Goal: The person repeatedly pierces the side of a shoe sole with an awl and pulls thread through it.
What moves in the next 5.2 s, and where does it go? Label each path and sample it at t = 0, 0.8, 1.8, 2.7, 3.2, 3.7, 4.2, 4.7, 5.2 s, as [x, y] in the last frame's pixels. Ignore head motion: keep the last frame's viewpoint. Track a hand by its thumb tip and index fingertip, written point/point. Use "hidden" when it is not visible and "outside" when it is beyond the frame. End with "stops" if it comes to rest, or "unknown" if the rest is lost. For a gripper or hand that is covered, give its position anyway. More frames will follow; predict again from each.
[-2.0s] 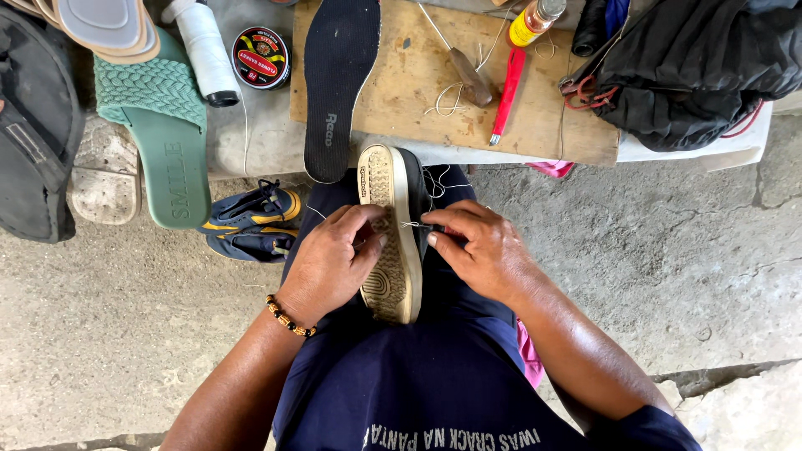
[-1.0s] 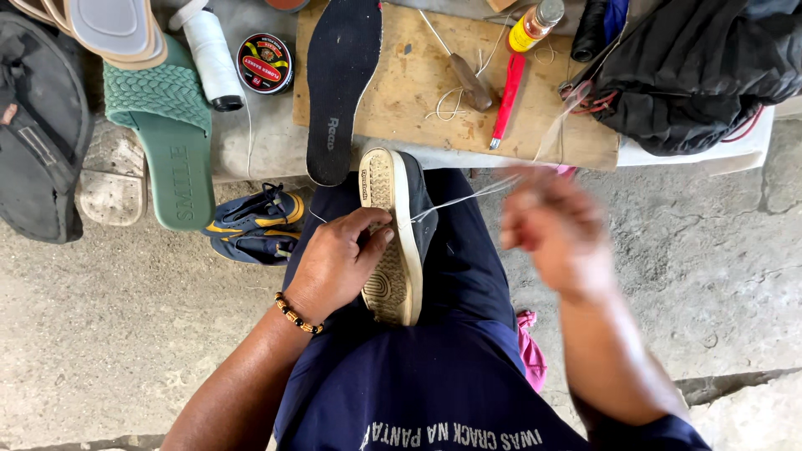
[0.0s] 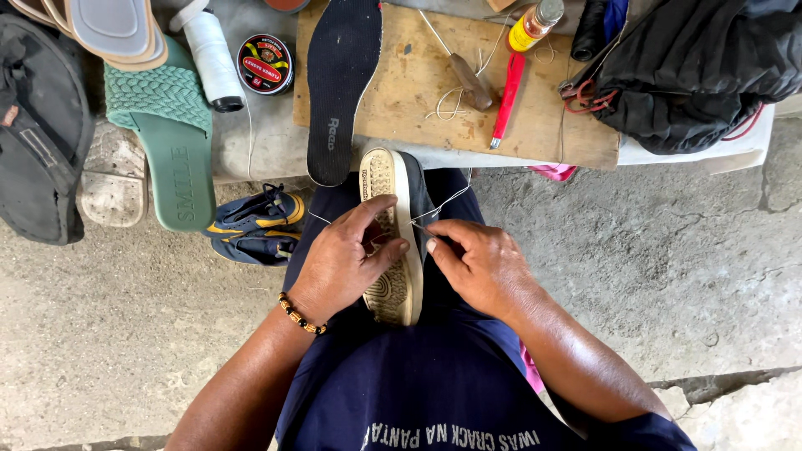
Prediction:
red-handled stitching awl: [439, 236] [438, 235] [425, 225] [486, 259] [560, 339] [429, 201] [441, 235] [470, 188] [431, 215]
white stitching thread: [436, 209] [434, 209] [457, 191] [434, 203] [420, 198] [400, 255] [392, 235] [414, 216] [395, 243]
left hand: [401, 243]/[394, 198] [411, 245]/[415, 212] [411, 241]/[409, 193] [409, 259]/[402, 213] [388, 257]/[380, 215] [395, 256]/[384, 198] [401, 245]/[392, 193] [409, 246]/[397, 194] [404, 249]/[387, 189]
right hand: [431, 240]/[424, 226] [427, 237]/[423, 223] [410, 226]/[412, 227] [462, 266]/[465, 269] [527, 361]/[520, 324] [414, 221]/[406, 204] [428, 205]/[425, 222] [450, 178]/[452, 197] [411, 224]/[407, 190]

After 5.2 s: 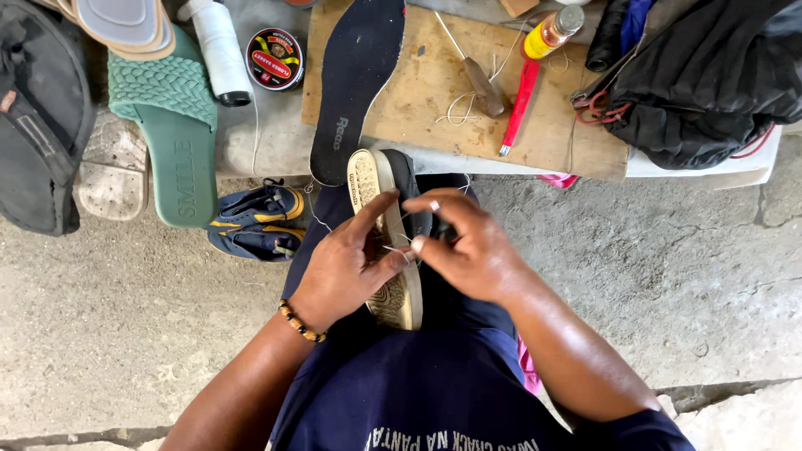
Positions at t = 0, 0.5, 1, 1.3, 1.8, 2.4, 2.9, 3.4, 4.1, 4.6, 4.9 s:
red-handled stitching awl: [439, 223] [433, 226] hidden hidden hidden [442, 247] [479, 247] [434, 231] [432, 224] [458, 231] [442, 232]
white stitching thread: [401, 249] [394, 244] [388, 241] [391, 245] [333, 227] [411, 240] [418, 232] [414, 233] [286, 230] [437, 226] [434, 219]
left hand: [410, 256]/[395, 193] [372, 245]/[372, 238] [366, 231]/[350, 253] [364, 232]/[344, 254] [273, 234]/[267, 243] [371, 244]/[368, 241] [373, 246]/[359, 228] [370, 241]/[358, 253] [168, 232]/[159, 274] [359, 257]/[342, 216] [434, 288]/[367, 204]
right hand: [418, 230]/[416, 196] [418, 232]/[416, 223] [384, 272]/[399, 206] [386, 289]/[397, 207] [392, 292]/[401, 208] [425, 253]/[424, 242] [477, 212]/[456, 220] [385, 257]/[414, 216] [400, 250]/[414, 214] [431, 238]/[425, 224] [410, 241]/[413, 221]

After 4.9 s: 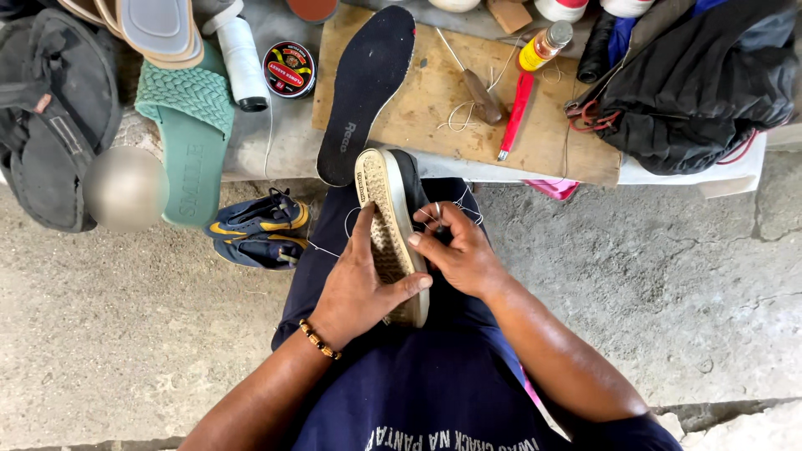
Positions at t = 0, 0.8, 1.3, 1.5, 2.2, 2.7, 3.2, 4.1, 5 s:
red-handled stitching awl: [442, 228] [467, 236] [445, 251] [441, 243] [472, 251] [566, 236] [574, 220] [460, 244] [526, 230]
white stitching thread: [435, 215] [416, 236] [423, 240] [423, 229] [422, 238] [473, 230] [456, 214] [420, 235] [450, 224]
left hand: [434, 276]/[371, 199] [426, 279]/[373, 204] [416, 282]/[371, 216] [424, 285]/[378, 198] [422, 260]/[406, 196] [427, 260]/[405, 193] [420, 261]/[373, 183] [427, 273]/[395, 188] [429, 272]/[387, 195]
right hand: [412, 236]/[415, 218] [437, 238]/[432, 230] [427, 248]/[422, 239] [419, 247]/[426, 233] [442, 251]/[465, 259] [533, 232]/[539, 242] [555, 210]/[565, 190] [434, 243]/[445, 256] [501, 227]/[502, 236]

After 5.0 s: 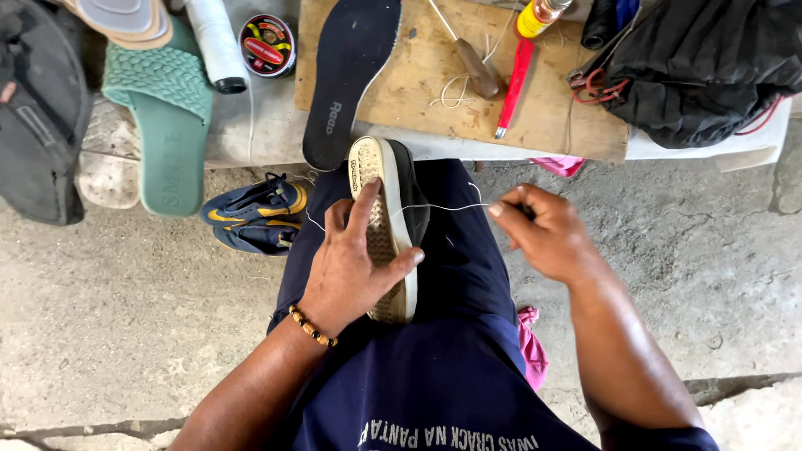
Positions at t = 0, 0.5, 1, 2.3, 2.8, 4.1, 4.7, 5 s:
red-handled stitching awl: [524, 212] [610, 229] [525, 221] [534, 206] [508, 221] [507, 221] [497, 243] [505, 252]
white stitching thread: [444, 208] [500, 198] [444, 220] [321, 158] [442, 211] [405, 182] [434, 223] [446, 234]
left hand: [420, 259]/[375, 179] [414, 259]/[366, 181] [388, 230]/[375, 176] [188, 106]/[174, 84] [401, 200]/[409, 171] [320, 142]/[330, 144] [424, 249]/[443, 214] [434, 237]/[439, 232]
right hand: [497, 210]/[499, 219] [620, 184]/[617, 193] [498, 213]/[496, 217] [513, 205]/[503, 196] [474, 227]/[467, 221] [478, 227]/[470, 218] [455, 250]/[447, 239] [464, 253]/[455, 240]

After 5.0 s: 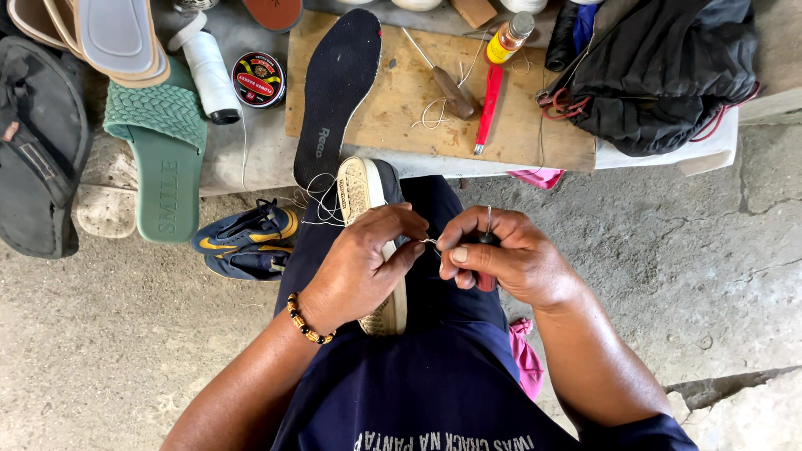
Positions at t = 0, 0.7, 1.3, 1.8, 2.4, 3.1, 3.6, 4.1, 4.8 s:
red-handled stitching awl: [486, 254] [466, 259] [457, 242] [448, 257] [447, 257] [439, 264] [448, 260] stops
white stitching thread: [431, 242] [423, 225] [424, 229] [416, 241] [414, 241] [412, 245] [414, 246] [411, 249] [408, 251]
left hand: [421, 245]/[425, 240] [411, 238]/[419, 242] [411, 248]/[416, 247] [409, 251]/[417, 245] [408, 251]/[418, 243] [405, 245]/[413, 216] [407, 247]/[406, 208] stops
right hand: [449, 258]/[440, 246] [440, 256]/[430, 221] [443, 244]/[435, 218] [437, 257]/[424, 229] [437, 253]/[414, 232] [437, 257]/[415, 240] [440, 260]/[423, 230] [434, 261]/[411, 240] [433, 268]/[416, 245]

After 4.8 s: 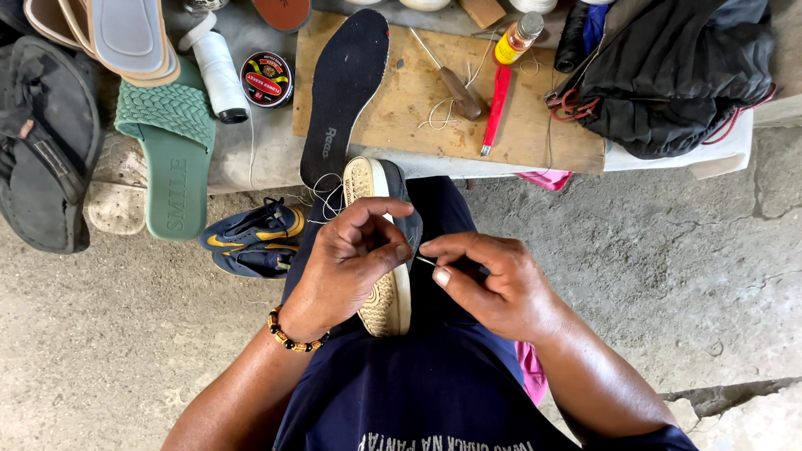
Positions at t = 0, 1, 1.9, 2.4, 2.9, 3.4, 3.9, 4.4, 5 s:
red-handled stitching awl: [454, 267] [449, 265] [448, 262] [449, 265] [446, 265] [452, 259] [449, 260] [449, 252] [453, 250]
white stitching thread: [414, 252] [413, 250] [414, 247] [412, 249] [410, 250] [410, 226] [412, 231] [411, 231] [421, 248]
right hand: [438, 269]/[422, 246] [437, 261]/[422, 246] [437, 263]/[421, 246] [435, 265]/[415, 249] [432, 265]/[413, 251] [437, 264]/[425, 254] [421, 265]/[417, 238] [428, 252]/[425, 246] [427, 246]/[428, 242]

